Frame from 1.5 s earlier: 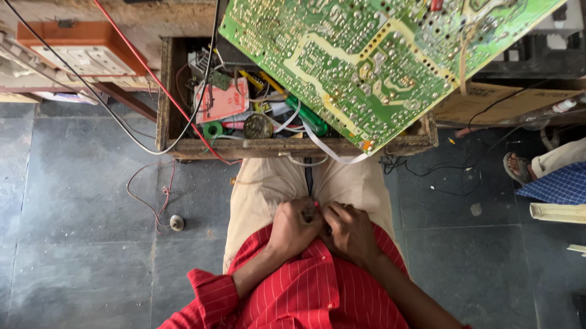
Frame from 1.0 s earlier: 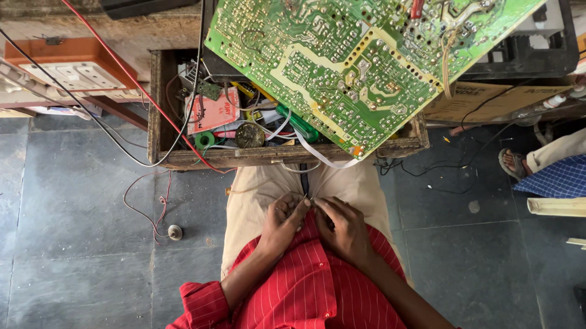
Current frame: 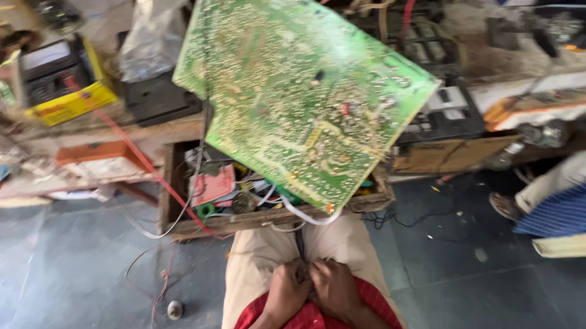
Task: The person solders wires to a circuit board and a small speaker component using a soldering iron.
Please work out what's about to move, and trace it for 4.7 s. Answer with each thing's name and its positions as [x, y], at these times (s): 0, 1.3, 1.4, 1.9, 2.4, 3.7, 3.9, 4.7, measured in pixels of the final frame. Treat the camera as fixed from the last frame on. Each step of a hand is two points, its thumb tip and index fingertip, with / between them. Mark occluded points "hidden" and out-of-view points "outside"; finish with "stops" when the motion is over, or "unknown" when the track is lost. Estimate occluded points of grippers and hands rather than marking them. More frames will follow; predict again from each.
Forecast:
small round metal flux tin: [244, 203] [244, 201] [247, 202] [269, 247] [271, 253] [268, 254] [266, 256] [262, 260]
left hand: [307, 277]/[301, 275] [223, 267]/[231, 270] [223, 268]/[230, 270] [237, 264]/[241, 268] [239, 264]/[241, 273] [237, 264]/[238, 267] [241, 263]/[245, 269] [237, 266]/[245, 267]
right hand: [307, 287]/[311, 271] [233, 213]/[229, 200] [235, 219]/[232, 203] [266, 253]/[264, 238] [264, 259]/[262, 243] [265, 257]/[266, 242] [262, 259]/[260, 244] [259, 264]/[256, 250]

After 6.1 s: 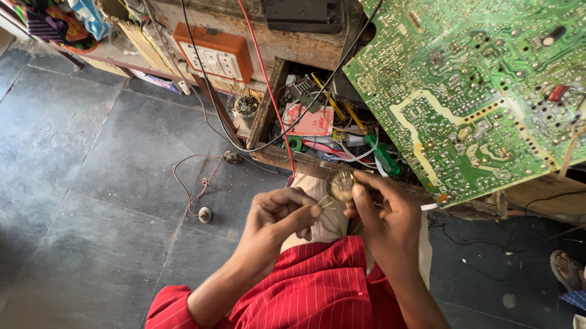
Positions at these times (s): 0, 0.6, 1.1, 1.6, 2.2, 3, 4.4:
small round metal flux tin: [343, 186] [316, 123] stops
small circuit board with beige ribbon cable: [322, 205] [284, 193] [258, 206] [322, 217] [351, 228] stops
left hand: [314, 211]/[316, 212] [273, 199]/[274, 204] [233, 184]/[234, 192] [298, 222]/[302, 224] [328, 218]/[332, 221] stops
right hand: [357, 190]/[357, 174] [331, 152]/[328, 139] [266, 207]/[262, 207] [354, 240]/[346, 228] [378, 245]/[372, 233] [368, 234]/[366, 227] [369, 235]/[369, 229]

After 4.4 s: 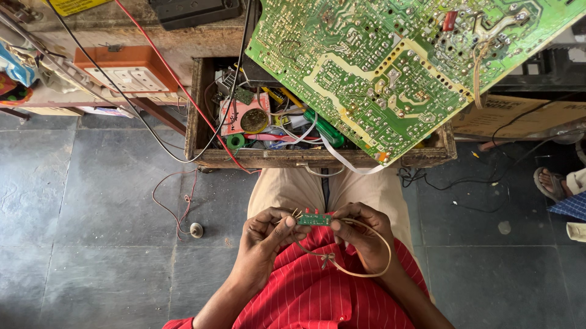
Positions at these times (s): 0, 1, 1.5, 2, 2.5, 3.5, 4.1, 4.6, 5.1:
small circuit board with beige ribbon cable: [314, 219] [314, 219] [313, 219] [313, 222] [305, 215] [322, 220] [354, 218] stops
left hand: [288, 220]/[293, 219] [288, 218]/[295, 219] [291, 216]/[298, 216] [288, 225]/[294, 220] [288, 227]/[290, 223] [308, 242]/[309, 234] [330, 237]/[336, 227] [324, 229]/[329, 232] [320, 228]/[325, 231]
right hand: [336, 225]/[336, 218] [335, 225]/[335, 218] [337, 228]/[328, 218] [336, 230]/[333, 222] [333, 248]/[331, 239] [332, 242]/[328, 238] [372, 239]/[370, 248] [372, 256]/[364, 241] [367, 255]/[362, 240]

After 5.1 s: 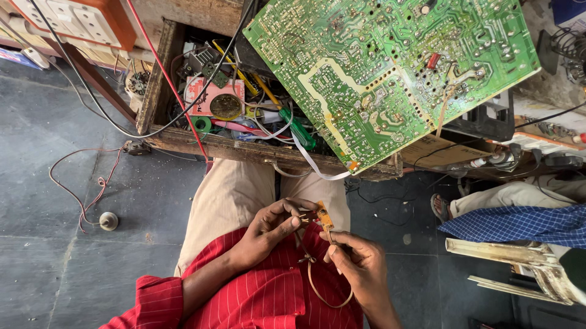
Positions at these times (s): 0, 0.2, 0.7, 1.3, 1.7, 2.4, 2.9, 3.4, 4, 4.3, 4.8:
left hand: [296, 219]/[300, 222] [298, 219]/[300, 222] [298, 219]/[301, 222] [297, 218]/[301, 220] [296, 216]/[299, 218] [292, 209]/[296, 212] [290, 207]/[294, 212] [291, 209]/[295, 212] [291, 208]/[297, 209] [292, 208]/[299, 211] [304, 229]/[311, 212]
right hand: [331, 247]/[326, 234] [332, 247]/[327, 234] [332, 247]/[327, 234] [332, 247]/[327, 234] [332, 233]/[341, 211] [334, 231]/[326, 225] [336, 231]/[327, 226] [335, 232]/[327, 227] [336, 231]/[328, 226] [338, 229]/[331, 225] [340, 231]/[345, 217]

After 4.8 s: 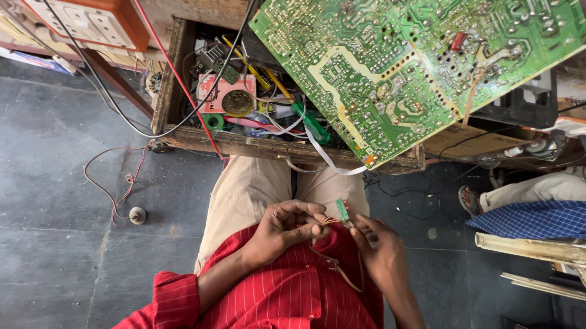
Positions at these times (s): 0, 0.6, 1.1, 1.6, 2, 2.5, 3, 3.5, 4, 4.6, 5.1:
small circuit board with beige ribbon cable: [342, 211] [330, 227] [330, 225] [329, 226] [329, 227] [332, 222] [325, 224] [327, 231] [382, 232] [380, 230] [378, 228]
left hand: [313, 229]/[321, 212] [320, 240]/[325, 223] [315, 229]/[321, 217] [315, 242]/[322, 213] [314, 246]/[323, 211] [319, 236]/[320, 232] [315, 235]/[318, 237] [319, 240]/[325, 243] [367, 235]/[382, 240] [365, 231]/[380, 236] [361, 231]/[378, 235]
right hand: [352, 230]/[356, 215] [339, 237]/[333, 230] [334, 233]/[328, 232] [338, 227]/[335, 224] [339, 228]/[336, 224] [337, 231]/[336, 222] [333, 225]/[328, 221] [337, 226]/[336, 226] [395, 231]/[390, 231] [394, 229]/[388, 229] [396, 229]/[387, 226]

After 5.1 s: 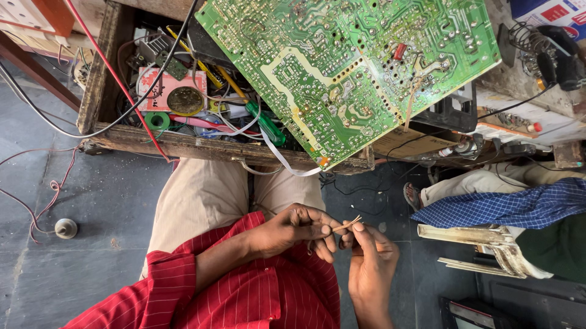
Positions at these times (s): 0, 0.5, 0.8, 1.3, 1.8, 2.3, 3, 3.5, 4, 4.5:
small circuit board with beige ribbon cable: [342, 227] [341, 227] [341, 226] [339, 225] [340, 226] [333, 219] [284, 184] [286, 176] [252, 160] [231, 156]
black-handled soldering iron: [547, 69] [547, 69] [547, 69] [547, 69] [547, 69] [547, 69] [547, 69] [547, 69] outside outside
left hand: [327, 230]/[342, 233] [325, 228]/[341, 230] [325, 228]/[341, 230] [322, 227]/[339, 226] [322, 228]/[340, 227] [332, 227]/[335, 217] [278, 193]/[275, 187] [280, 177]/[280, 182] [249, 167]/[244, 166] [229, 160]/[224, 159]
right hand: [359, 227]/[351, 224] [357, 227]/[349, 223] [357, 226]/[349, 222] [353, 230]/[347, 221] [352, 228]/[346, 222] [339, 221]/[335, 221] [521, 167]/[504, 172] [535, 86]/[524, 85] outside outside

